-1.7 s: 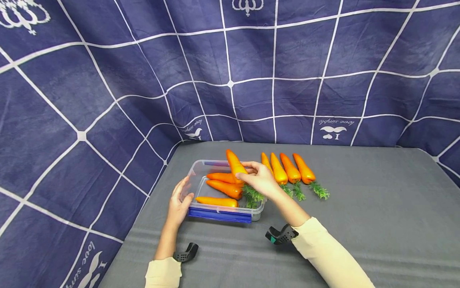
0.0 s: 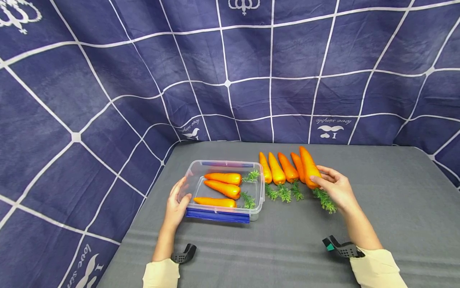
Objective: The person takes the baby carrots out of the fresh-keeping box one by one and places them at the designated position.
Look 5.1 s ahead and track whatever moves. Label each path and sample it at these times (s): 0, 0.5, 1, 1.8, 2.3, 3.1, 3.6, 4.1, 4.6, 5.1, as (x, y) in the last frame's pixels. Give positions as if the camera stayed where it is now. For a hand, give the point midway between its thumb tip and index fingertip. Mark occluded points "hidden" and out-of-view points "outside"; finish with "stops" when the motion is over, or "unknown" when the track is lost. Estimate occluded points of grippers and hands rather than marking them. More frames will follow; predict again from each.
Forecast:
right hand: (314, 173) (323, 168) (321, 168) (318, 169) (316, 162) (273, 157) (246, 161) (226, 171) (225, 176) (228, 181)

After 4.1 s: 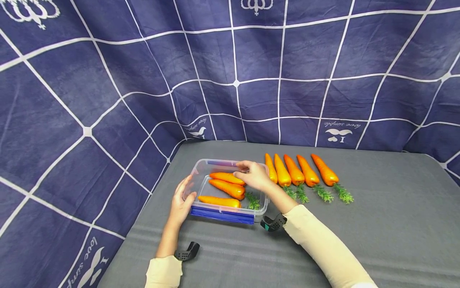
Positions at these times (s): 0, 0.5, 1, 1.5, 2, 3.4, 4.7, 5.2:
orange carrot with green leaves: (229, 178) (229, 178) (228, 179) (229, 179) (225, 177) (240, 155) (298, 150) (327, 158)
right hand: (233, 170) (231, 176) (233, 181) (234, 183) (230, 181) (246, 161) (305, 159) (334, 168)

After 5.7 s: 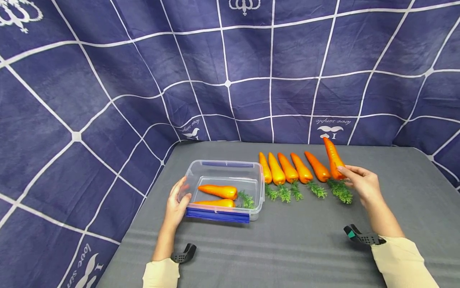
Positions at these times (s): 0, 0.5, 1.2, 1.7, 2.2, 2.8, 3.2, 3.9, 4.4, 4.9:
orange carrot with green leaves: (334, 158) (335, 165) (328, 169) stops
right hand: (342, 168) (343, 172) (337, 175) (338, 171) (327, 163) (298, 160) (276, 163) (233, 176) (220, 180) (222, 188)

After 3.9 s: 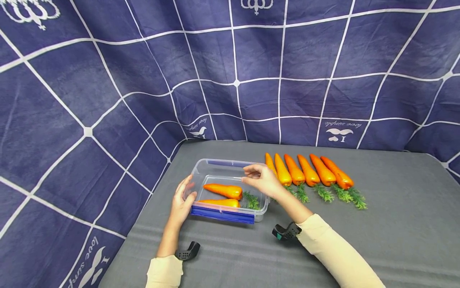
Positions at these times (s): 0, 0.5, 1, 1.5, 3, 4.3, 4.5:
orange carrot with green leaves: (224, 190) (224, 190) (223, 190) (223, 190) (219, 172) (262, 143) (270, 144)
right hand: (240, 176) (226, 179) (227, 187) (228, 195) (224, 179) (267, 153) (276, 155)

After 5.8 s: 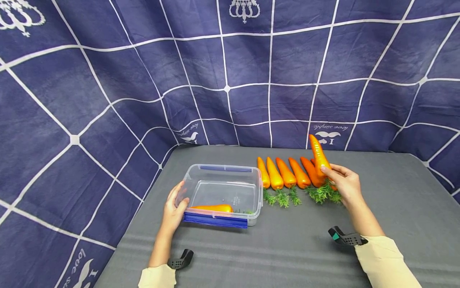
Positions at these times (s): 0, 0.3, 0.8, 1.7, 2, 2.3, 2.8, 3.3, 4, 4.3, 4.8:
orange carrot with green leaves: (319, 156) (329, 157) (340, 161) (338, 173) stops
right hand: (325, 167) (335, 168) (347, 170) (349, 177) (349, 180) (351, 175) (331, 163) (305, 160) (263, 168) (246, 174) (220, 189)

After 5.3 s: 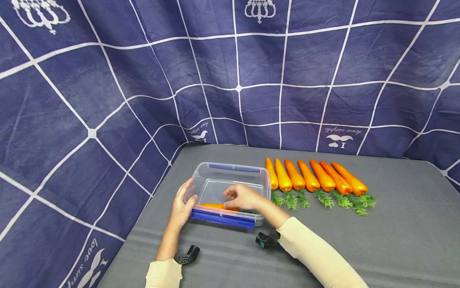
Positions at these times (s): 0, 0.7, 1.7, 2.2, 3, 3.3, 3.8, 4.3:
yellow-orange carrot with green leaves: (220, 207) (221, 206) (220, 189) (232, 174) (262, 155) (277, 155) (299, 159) hidden
right hand: (221, 203) (225, 211) (228, 191) (239, 177) (271, 161) (285, 161) (308, 166) unknown

